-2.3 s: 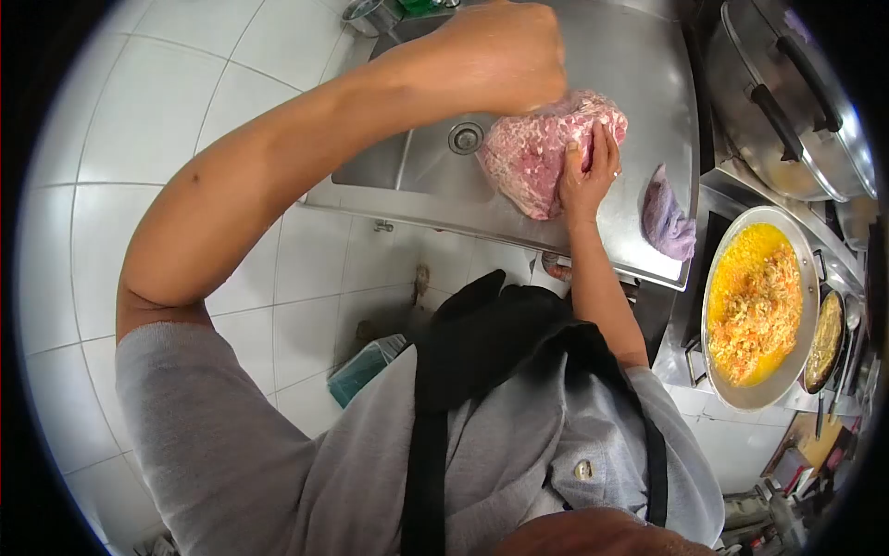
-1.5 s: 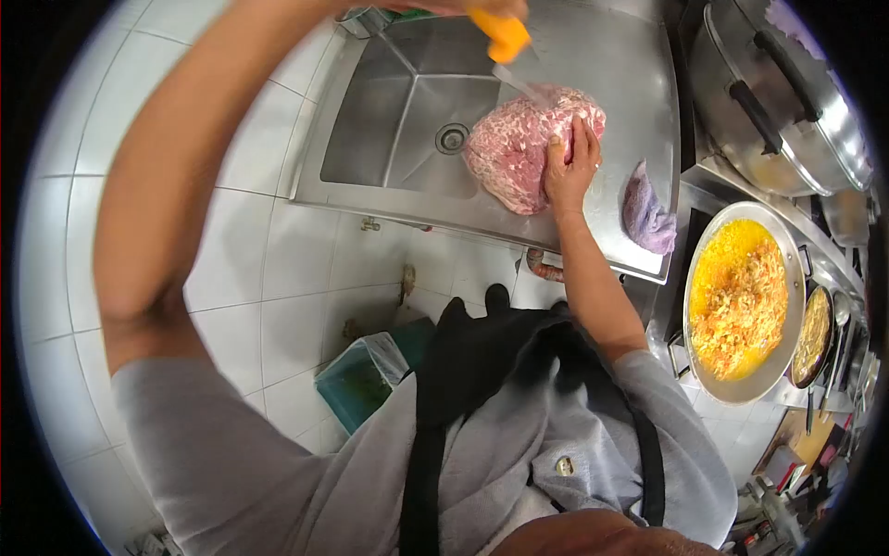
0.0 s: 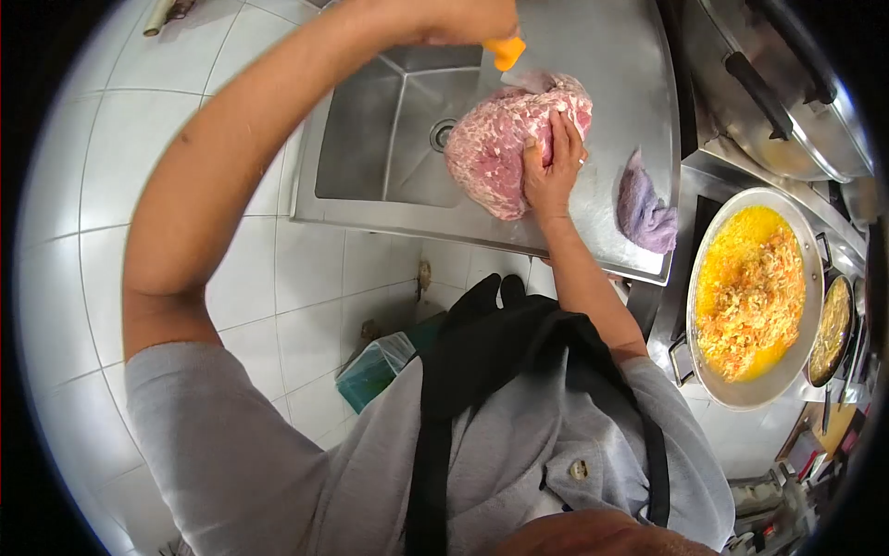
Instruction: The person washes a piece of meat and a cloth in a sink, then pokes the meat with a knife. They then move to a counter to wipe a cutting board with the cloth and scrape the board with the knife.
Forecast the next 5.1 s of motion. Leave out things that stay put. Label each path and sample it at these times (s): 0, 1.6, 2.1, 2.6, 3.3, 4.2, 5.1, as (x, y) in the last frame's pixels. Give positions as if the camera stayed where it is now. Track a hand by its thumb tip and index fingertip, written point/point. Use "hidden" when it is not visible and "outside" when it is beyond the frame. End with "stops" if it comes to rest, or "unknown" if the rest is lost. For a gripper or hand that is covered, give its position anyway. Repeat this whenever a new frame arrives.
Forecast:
large piece of raw meat: (514, 143) (512, 143) (511, 144) (512, 143) (510, 143) (513, 141) (526, 19)
knife with orange handle: (510, 64) (499, 74) (427, 91) (488, 69) (495, 76) outside (325, 148)
left hand: (490, 32)/(477, 33) (482, 58)/(476, 48) (419, 40)/(386, 57) (461, 36)/(444, 40) (461, 59)/(457, 51) outside (330, 147)/(347, 135)
right hand: (530, 139)/(553, 110) (530, 138)/(553, 110) (528, 136)/(549, 108) (527, 138)/(550, 110) (531, 139)/(553, 110) (529, 131)/(545, 102) (497, 255)/(507, 241)

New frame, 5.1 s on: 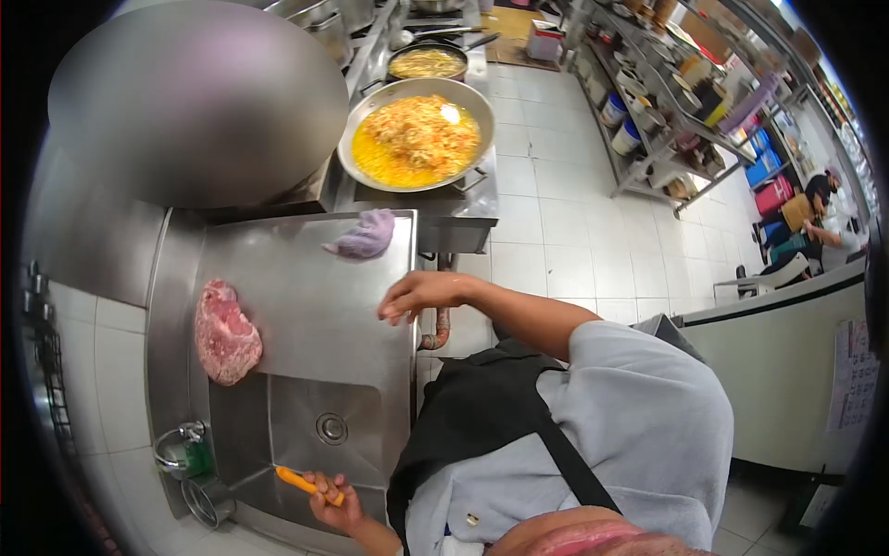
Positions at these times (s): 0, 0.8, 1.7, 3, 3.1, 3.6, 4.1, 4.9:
knife with orange handle: (317, 491) (614, 192) (715, 114) (721, 190) (724, 191) (763, 167) (764, 135) (755, 140)
long knotted purple towel: hidden hidden (759, 104) (744, 103) (746, 120) stops
left hand: (316, 484)/(306, 468) (612, 229)/(603, 223) (715, 126)/(712, 131) (724, 201)/(722, 196) (728, 204)/(726, 199) (763, 173)/(759, 167) (767, 143)/(762, 137) (760, 145)/(755, 144)
right hand: (385, 311)/(382, 314) (646, 246)/(642, 241) (756, 137)/(750, 138) (769, 147)/(765, 146) (773, 154)/(768, 151) (766, 193)/(762, 194) (782, 222)/(783, 223) (729, 103)/(725, 97)

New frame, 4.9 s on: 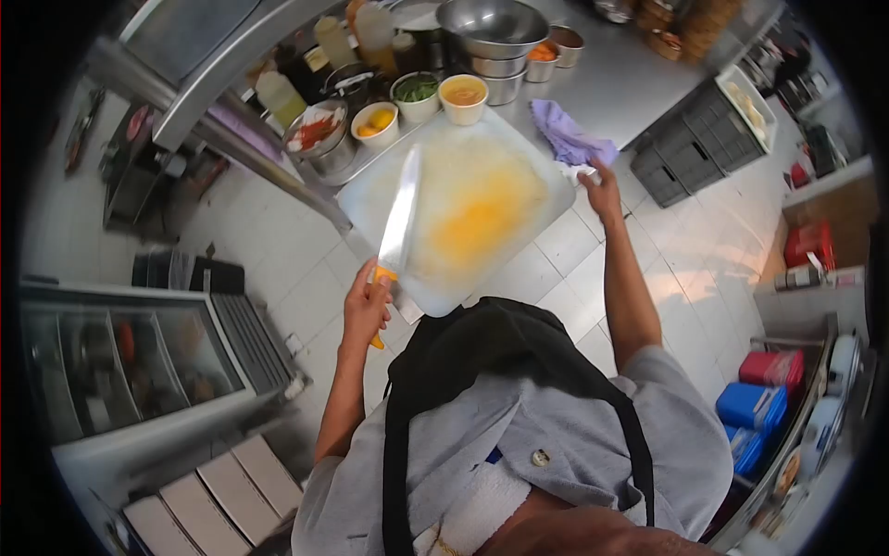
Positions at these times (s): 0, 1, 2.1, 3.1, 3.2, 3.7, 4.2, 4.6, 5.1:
knife with orange handle: (392, 253) (477, 246) (465, 233) (532, 219) (499, 234) (534, 216) (583, 184) (519, 280) (520, 290)
small purple wiping cloth: (571, 136) (675, 137) (611, 175) (534, 136) (534, 137) (529, 138) (532, 131) (540, 146) (547, 149)
left hand: (385, 279)/(378, 260) (487, 259)/(463, 251) (475, 257)/(456, 246) (547, 227)/(519, 226) (511, 247)/(484, 248) (539, 229)/(519, 230) (591, 198)/(564, 186) (535, 290)/(525, 289) (539, 292)/(517, 293)
right hand: (575, 171)/(588, 155) (699, 109)/(671, 91) (645, 161)/(629, 155) (542, 112)/(526, 120) (542, 112)/(526, 122) (537, 112)/(521, 125) (538, 115)/(524, 117) (551, 129)/(536, 132) (556, 127)/(539, 133)

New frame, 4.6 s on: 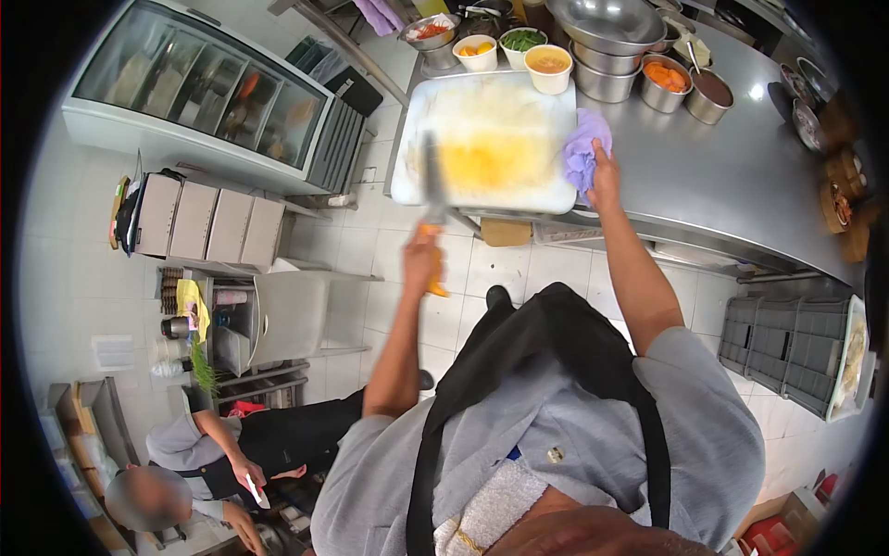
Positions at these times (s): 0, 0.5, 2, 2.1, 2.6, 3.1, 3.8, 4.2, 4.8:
knife with orange handle: (435, 211) (428, 217) (431, 195) (427, 193) (448, 196) (497, 204) (528, 204) (423, 144) (425, 140)
left hand: (436, 226)/(439, 224) (435, 229)/(431, 221) (435, 208)/(431, 199) (435, 209)/(435, 201) (451, 211)/(448, 201) (493, 221)/(482, 204) (521, 220)/(514, 197) (411, 155)/(411, 144) (411, 149)/(417, 135)

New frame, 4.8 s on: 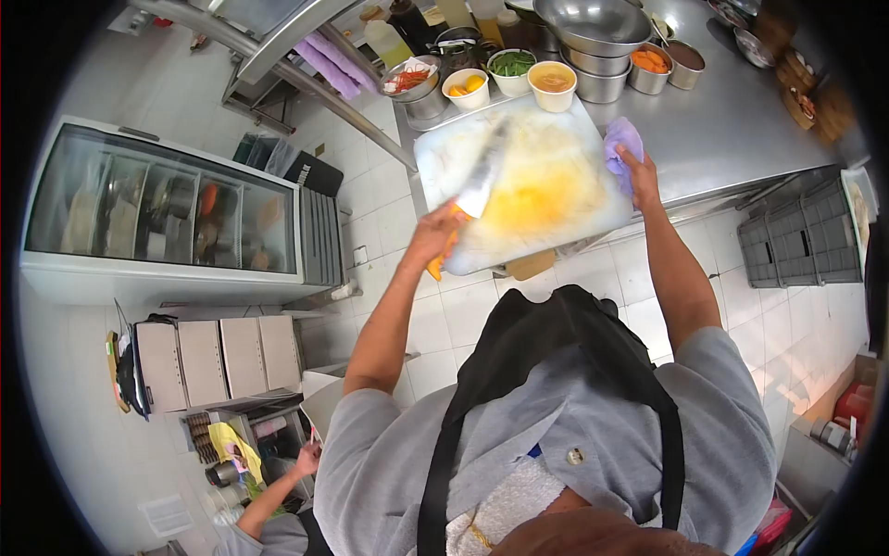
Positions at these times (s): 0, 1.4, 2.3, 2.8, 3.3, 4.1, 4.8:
knife with orange handle: (472, 197) (550, 216) (529, 295) (528, 304) (562, 292) (626, 262) (532, 284)
small purple wiping cloth: (622, 152) (613, 136) (631, 170) stops
left hand: (463, 212)/(456, 195) (560, 229)/(538, 219) (551, 307)/(533, 296) (545, 316)/(521, 307) (574, 311)/(562, 304) (631, 283)/(609, 266) (547, 297)/(525, 285)
right hand: (619, 144)/(619, 139) (615, 120)/(607, 123) (630, 161)/(624, 156) (634, 164)/(628, 158) (633, 159)/(623, 159) (626, 174)/(628, 159) (629, 169)/(629, 159)

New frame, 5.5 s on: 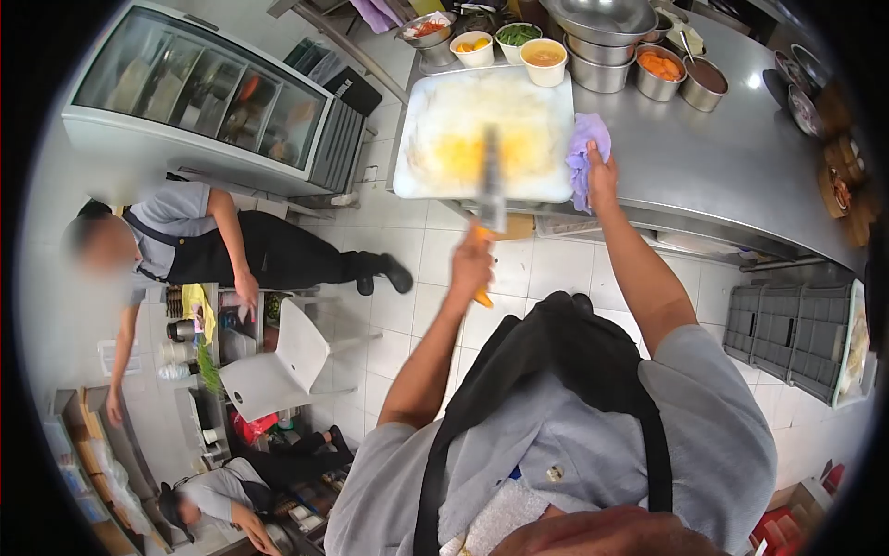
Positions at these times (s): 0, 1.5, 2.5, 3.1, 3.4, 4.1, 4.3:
knife with orange handle: (490, 213) (480, 235) (539, 219) (569, 207) (518, 255) (445, 252) (433, 261)
small purple wiping cloth: (588, 154) (585, 155) (586, 156) (579, 151) (627, 127) (611, 233) (576, 225)
left hand: (488, 233)/(476, 215) (481, 257)/(472, 242) (538, 235)/(524, 214) (567, 230)/(554, 194) (501, 285)/(494, 257) (446, 279)/(432, 256) (435, 286)/(421, 265)
right hand: (591, 136)/(587, 134) (587, 137)/(585, 137) (589, 137)/(587, 136) (584, 131)/(583, 125) (621, 98)/(627, 94) (610, 219)/(619, 206) (571, 203)/(575, 194)

